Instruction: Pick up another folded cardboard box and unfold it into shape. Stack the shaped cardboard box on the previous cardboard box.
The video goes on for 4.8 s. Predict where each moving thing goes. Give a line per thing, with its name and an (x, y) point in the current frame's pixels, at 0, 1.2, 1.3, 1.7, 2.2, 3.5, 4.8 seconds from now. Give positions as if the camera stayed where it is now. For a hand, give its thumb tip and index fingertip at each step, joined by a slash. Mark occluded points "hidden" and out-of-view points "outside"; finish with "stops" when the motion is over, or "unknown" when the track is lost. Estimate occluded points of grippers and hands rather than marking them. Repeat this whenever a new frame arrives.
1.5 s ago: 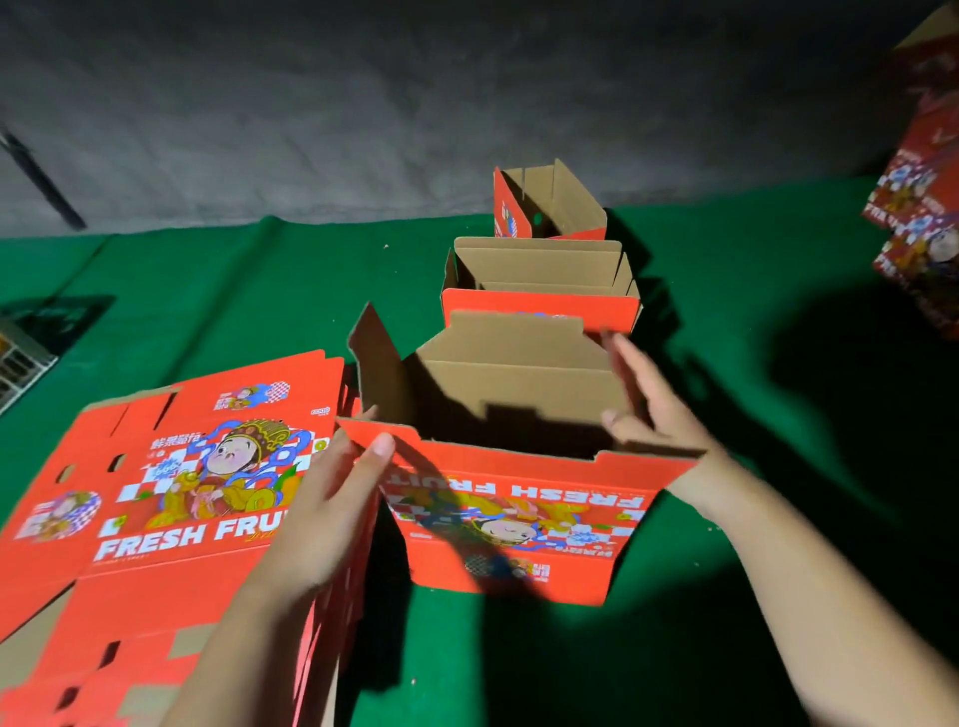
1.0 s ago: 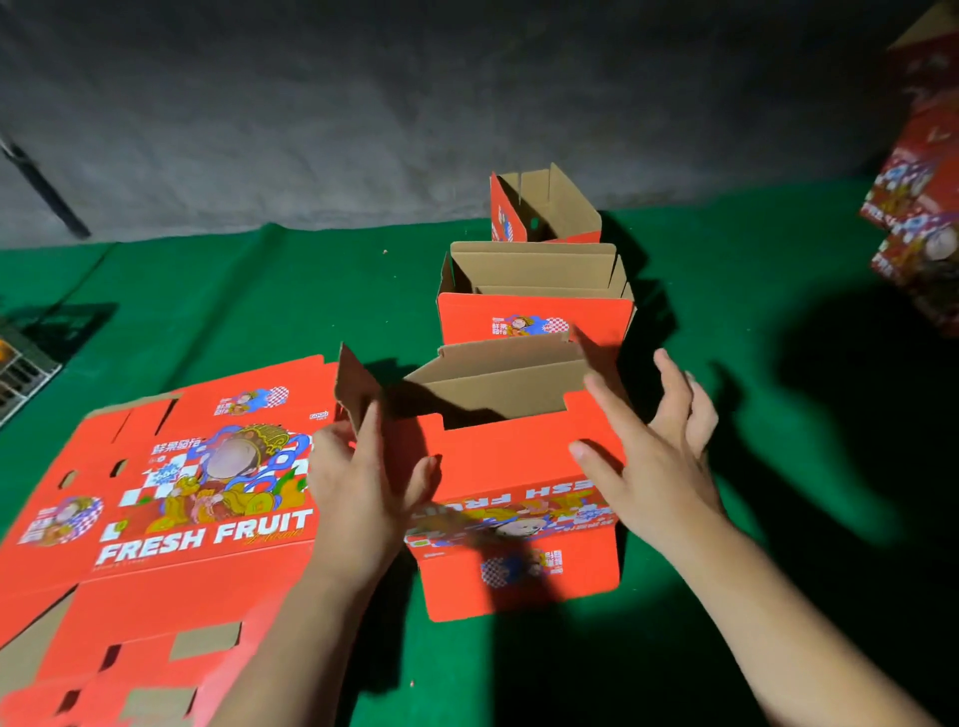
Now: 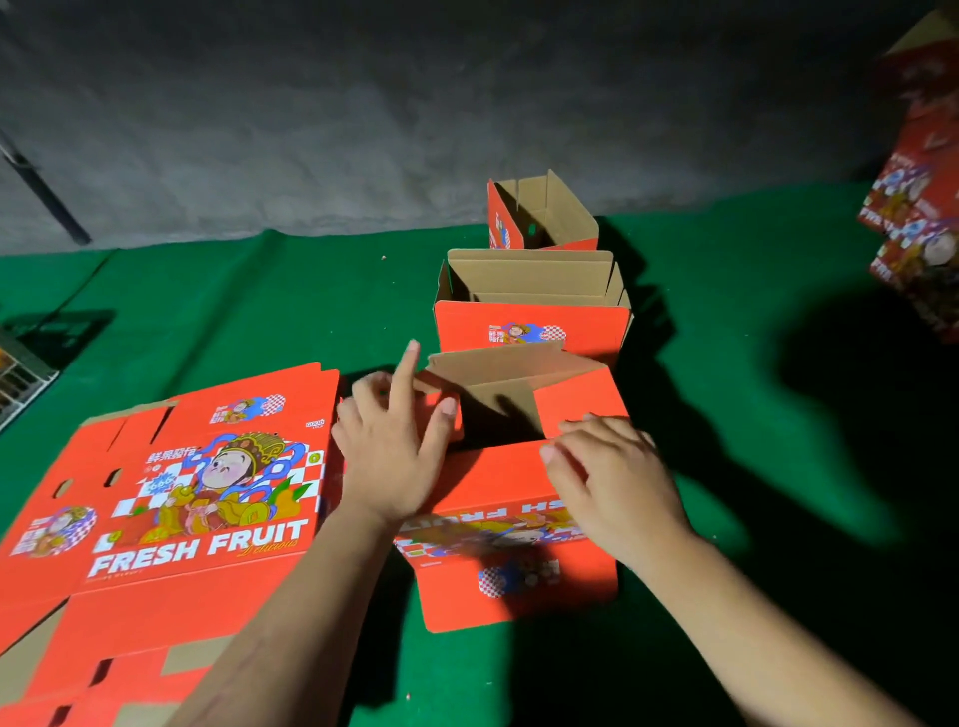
red Fresh Fruit cardboard box: (509, 480) (524, 438) (519, 428) (541, 287) (530, 160) (537, 198) (537, 198)
red Fresh Fruit cardboard box: (165, 537) (165, 537) (165, 537) (165, 537) (165, 537) (135, 552) (464, 547)
left hand: (439, 401)/(420, 357) (434, 527)/(428, 476) (439, 529)/(421, 469) (434, 381)/(399, 335) (465, 286)/(450, 251) (294, 497)/(259, 483) (354, 465)/(364, 431)
right hand: (553, 445)/(561, 453) (628, 458)/(599, 471) (619, 494)/(608, 471) (608, 418)/(622, 360) (613, 266)/(625, 225) (371, 486)/(384, 462) (617, 413)/(587, 431)

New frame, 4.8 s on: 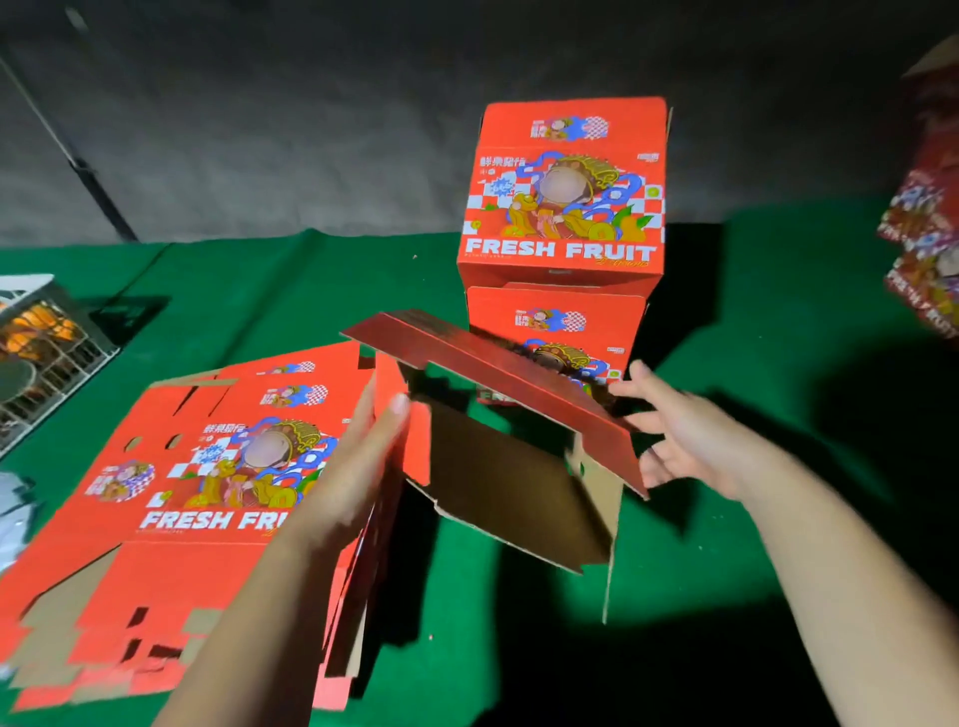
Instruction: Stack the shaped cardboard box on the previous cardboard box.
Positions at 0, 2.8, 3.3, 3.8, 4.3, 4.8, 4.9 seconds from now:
red Fresh Fruit cardboard box: (502, 450) (524, 417) (522, 420) (517, 425) (530, 437) (542, 464) (544, 462)
left hand: (407, 397)/(412, 378) (437, 376)/(419, 370) (449, 410)/(419, 337) (464, 428)/(467, 400) (470, 366)/(451, 329) (501, 429)/(456, 392) (507, 417)/(462, 384)
right hand: (631, 364)/(604, 392) (653, 370)/(667, 319) (614, 410)/(618, 316) (533, 398)/(545, 332) (593, 398)/(590, 386) (557, 428)/(609, 362) (556, 421)/(612, 362)

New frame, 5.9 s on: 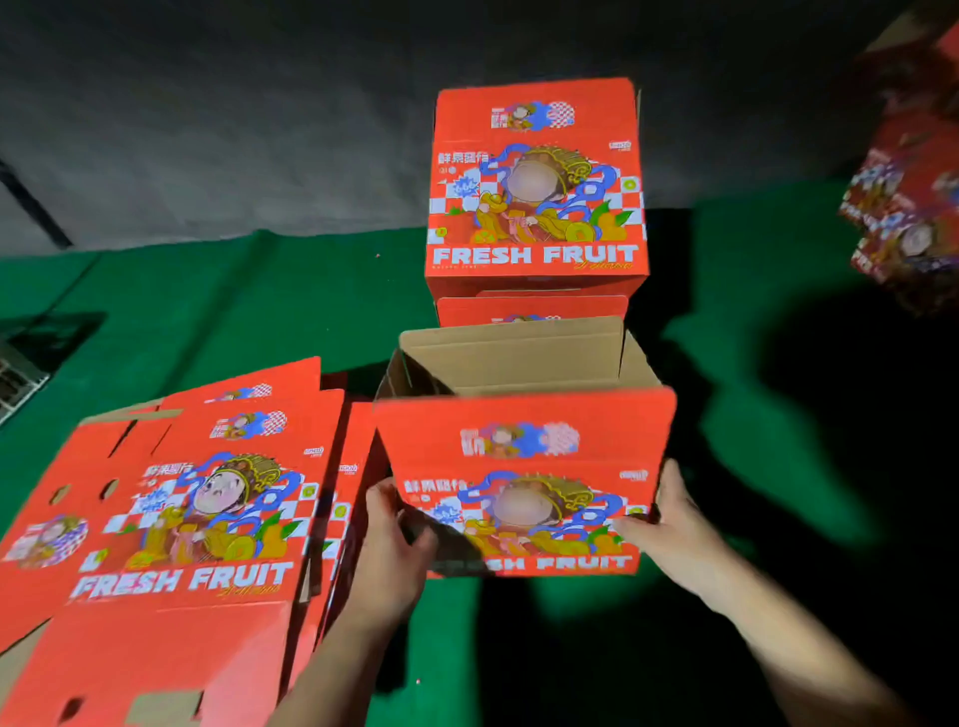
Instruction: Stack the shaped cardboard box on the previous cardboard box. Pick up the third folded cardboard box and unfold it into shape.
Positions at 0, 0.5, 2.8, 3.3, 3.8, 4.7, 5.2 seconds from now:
red Fresh Fruit cardboard box: (521, 457) (536, 360) (538, 292) stops
red Fresh Fruit cardboard box: (162, 558) (162, 558) (496, 517) (520, 510) (534, 518) (474, 416) (471, 428)
left hand: (427, 536)/(413, 489) (469, 416)/(449, 403) (350, 510)/(372, 490) (443, 504)/(430, 475) (535, 490)/(502, 453) (329, 444)/(361, 451) (310, 425)/(344, 448)
right hand: (624, 531)/(629, 477) (595, 421)/(604, 412) (642, 373)/(619, 421) (521, 449)/(558, 376) (462, 429)/(449, 388) (661, 337)/(641, 345) (662, 325)/(611, 343)

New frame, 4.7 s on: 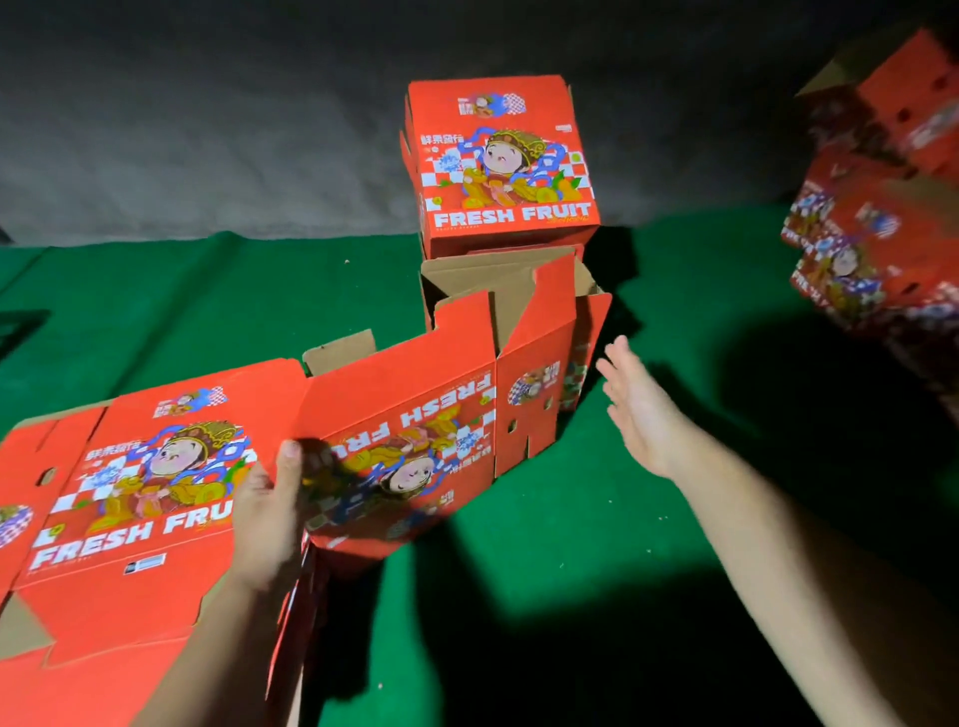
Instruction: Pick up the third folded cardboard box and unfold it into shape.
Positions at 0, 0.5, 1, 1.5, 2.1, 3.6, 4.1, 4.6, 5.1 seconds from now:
red Fresh Fruit cardboard box: (442, 420) (438, 428) (471, 440) (480, 448) (472, 443) (468, 451) (473, 483) (440, 473) (489, 333)
left hand: (295, 440)/(327, 449) (276, 420)/(309, 446) (373, 429)/(318, 381) (383, 475)/(405, 444) (390, 423)/(354, 403) (428, 409)/(374, 361) (341, 402)/(395, 423) (304, 530)/(302, 493) (381, 407)/(366, 348)
right hand: (619, 340)/(602, 349) (620, 329)/(574, 347) (612, 334)/(579, 359) (574, 438)/(547, 391) (575, 428)/(608, 349) (492, 409)/(528, 350) (571, 375)/(535, 420) (538, 451)/(511, 472) (580, 365)/(585, 331)

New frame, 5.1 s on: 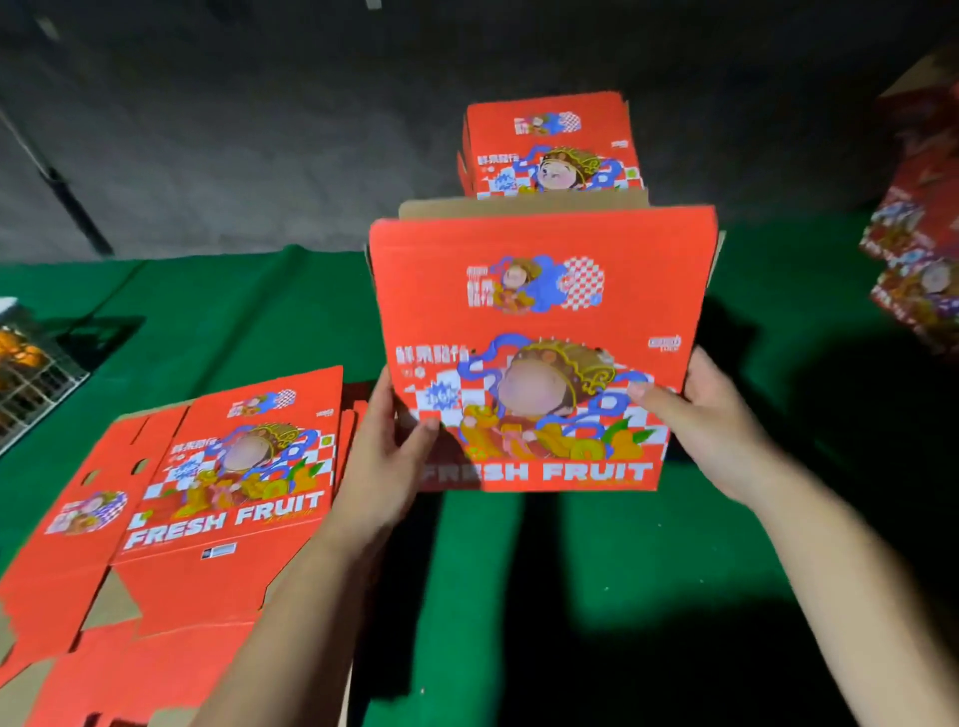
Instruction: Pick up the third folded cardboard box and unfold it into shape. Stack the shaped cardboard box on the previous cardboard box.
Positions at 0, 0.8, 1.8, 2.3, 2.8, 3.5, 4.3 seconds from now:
red Fresh Fruit cardboard box: (539, 352) (582, 216) (620, 233) (611, 262) stops
red Fresh Fruit cardboard box: (180, 532) (180, 532) (180, 532) (180, 532) (178, 560) (369, 515) (430, 498)
left hand: (434, 423)/(422, 366) (494, 296)/(442, 259) (522, 264)/(513, 230) (532, 323)/(530, 308) (325, 490)/(320, 473) (193, 579)/(185, 575) (138, 541)/(225, 496)
right hand: (632, 389)/(638, 354) (645, 261)/(677, 249) (680, 240)/(716, 234) (607, 334)/(633, 293) (377, 492)/(376, 456) (476, 498)/(471, 470) (477, 492)/(487, 433)

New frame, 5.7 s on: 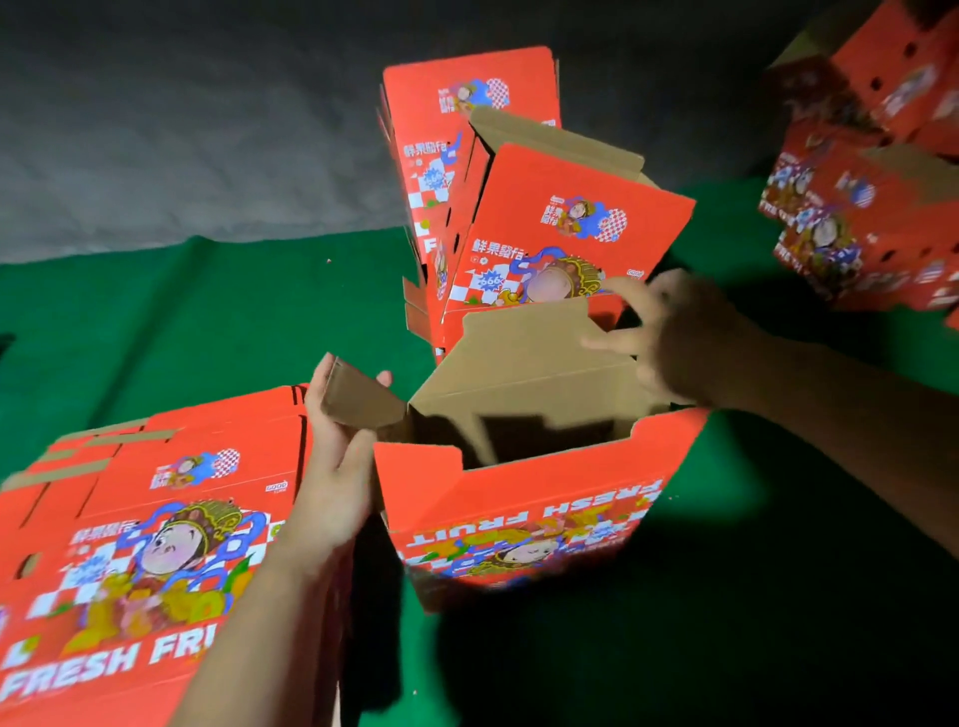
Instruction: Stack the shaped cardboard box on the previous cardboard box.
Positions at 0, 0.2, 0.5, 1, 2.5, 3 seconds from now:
red Fresh Fruit cardboard box: hidden (520, 464) (523, 478) (523, 465) (522, 484) (518, 462)

